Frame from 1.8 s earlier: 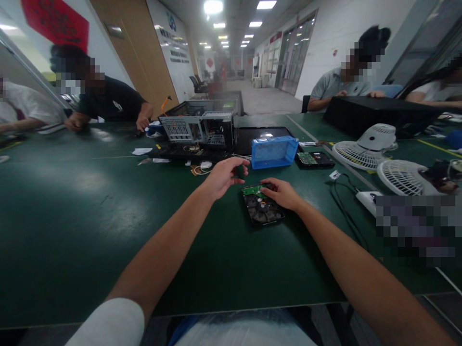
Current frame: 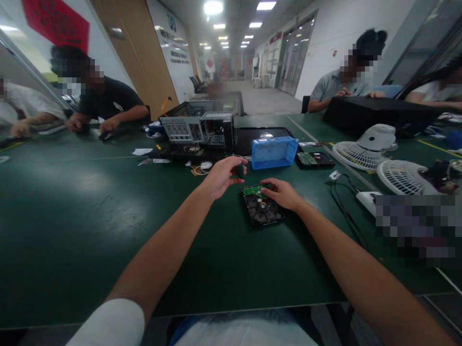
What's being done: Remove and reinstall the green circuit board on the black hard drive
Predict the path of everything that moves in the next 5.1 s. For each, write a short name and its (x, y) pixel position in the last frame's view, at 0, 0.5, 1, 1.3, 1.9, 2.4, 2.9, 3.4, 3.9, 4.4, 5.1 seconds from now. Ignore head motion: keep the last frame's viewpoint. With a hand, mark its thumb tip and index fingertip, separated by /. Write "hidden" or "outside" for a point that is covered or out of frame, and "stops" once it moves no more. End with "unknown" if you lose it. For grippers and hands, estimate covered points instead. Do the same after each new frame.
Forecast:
green-handled screwdriver: (242, 173) (241, 173) (240, 172) (240, 172) (242, 173) (240, 171) (244, 173) (245, 173) (248, 172) (274, 176) (277, 182)
left hand: (242, 161)/(247, 163) (241, 160)/(242, 162) (240, 160)/(239, 162) (240, 161)/(242, 162) (243, 162)/(245, 163) (240, 160)/(243, 161) (249, 162)/(248, 163) (247, 159)/(247, 164) (242, 151)/(247, 161) (248, 167)/(254, 171) (254, 197)/(252, 194)
right hand: (262, 189)/(261, 183) (262, 190)/(261, 183) (262, 189)/(261, 183) (262, 189)/(261, 183) (262, 189)/(261, 183) (262, 189)/(261, 183) (262, 190)/(261, 183) (262, 189)/(260, 183) (270, 175)/(267, 173) (271, 181)/(269, 180) (273, 185)/(274, 187)

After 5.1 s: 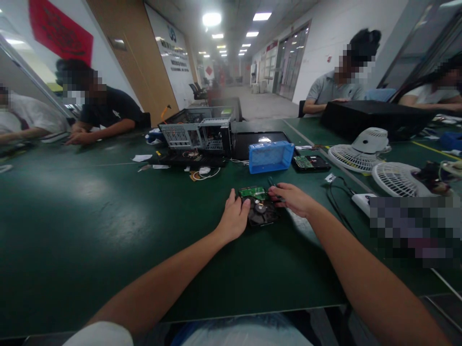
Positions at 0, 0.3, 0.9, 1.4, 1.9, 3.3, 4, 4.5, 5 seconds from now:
black hard drive: (260, 209) (255, 200) (243, 193) (212, 192) (111, 203) (95, 188) (243, 218) (258, 217) (259, 215)
green circuit board: (255, 193) (253, 185) (246, 180) (218, 177) (113, 190) (133, 194) stops
right hand: (269, 188)/(271, 190) (271, 183)/(271, 185) (269, 181)/(268, 182) (273, 180)/(273, 182) (276, 181)/(276, 182) (271, 182)/(273, 182) (270, 185)/(270, 185) (266, 187)/(263, 186) (264, 190)/(264, 193)

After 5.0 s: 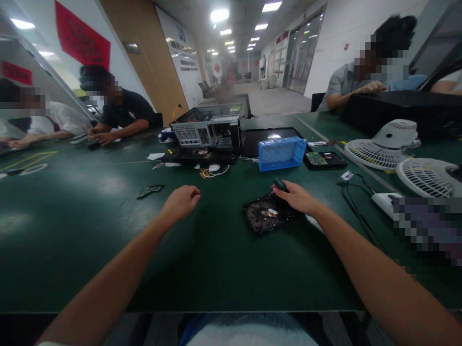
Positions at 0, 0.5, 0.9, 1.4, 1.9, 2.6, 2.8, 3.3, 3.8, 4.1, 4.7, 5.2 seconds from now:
green circuit board: (149, 191) (149, 191) (149, 191) (149, 191) (149, 191) (149, 191) (149, 191) (151, 188) (126, 189) (139, 192) (168, 197) (184, 195)
left hand: (199, 195)/(200, 195) (174, 206)/(175, 206) (183, 189)/(184, 190) (190, 174)/(190, 170) (181, 199)/(184, 195) (188, 188)/(187, 186) (177, 181)/(178, 180) (147, 193)/(147, 187) (122, 191)/(121, 192) (137, 191)/(134, 190) (162, 198)/(163, 196) (185, 196)/(183, 199)
right hand: (274, 189)/(275, 191) (283, 183)/(285, 191) stops

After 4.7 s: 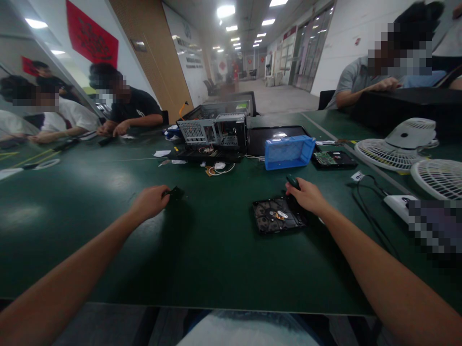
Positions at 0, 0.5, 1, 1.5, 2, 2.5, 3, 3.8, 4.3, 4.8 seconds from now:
black hard drive: (279, 215) (279, 215) (279, 215) (279, 215) (279, 215) (279, 215) (279, 215) (268, 204) (267, 203) (268, 201)
green circuit board: (175, 194) (191, 192) (200, 185) (209, 177) (271, 184) (280, 191) (294, 181) (288, 185) (283, 196) (283, 195)
green-handled screwdriver: (294, 183) (294, 182) (295, 182) (304, 177) (306, 180) (302, 184) (317, 176) (308, 178) (297, 182) (297, 182)
left hand: (169, 195)/(170, 193) (191, 193)/(189, 197) (222, 188)/(222, 188) (212, 178)/(212, 178) (266, 185)/(267, 182) (273, 196)/(274, 189) (277, 236)/(271, 192) (262, 220)/(261, 187) (263, 217)/(262, 185) (281, 219)/(285, 209)
right hand: (288, 184)/(290, 191) (288, 184)/(290, 190) (289, 184)/(290, 189) (296, 178)/(297, 177) (289, 179)/(287, 177) (287, 187)/(289, 185) (301, 174)/(308, 175) (296, 178)/(296, 170) (288, 187)/(285, 178) (287, 189)/(284, 179)

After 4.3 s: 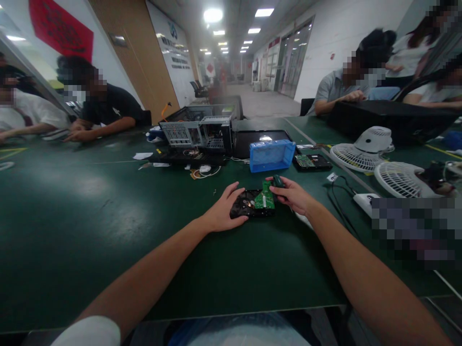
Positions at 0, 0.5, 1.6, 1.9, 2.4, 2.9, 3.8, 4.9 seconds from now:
green-handled screwdriver: (279, 184) (279, 183) (276, 186) (276, 186) stops
left hand: (247, 218)/(246, 187) (264, 219)/(268, 210) (255, 222)/(257, 205) (255, 222)/(257, 209) (255, 222)/(258, 211) (255, 223)/(258, 211) (255, 222)/(258, 211) (207, 183)/(208, 184)
right hand: (270, 188)/(269, 179) (269, 190)/(267, 180) (268, 193)/(266, 182) (268, 193)/(265, 183) (268, 193)/(266, 183) (267, 194)/(265, 189) stops

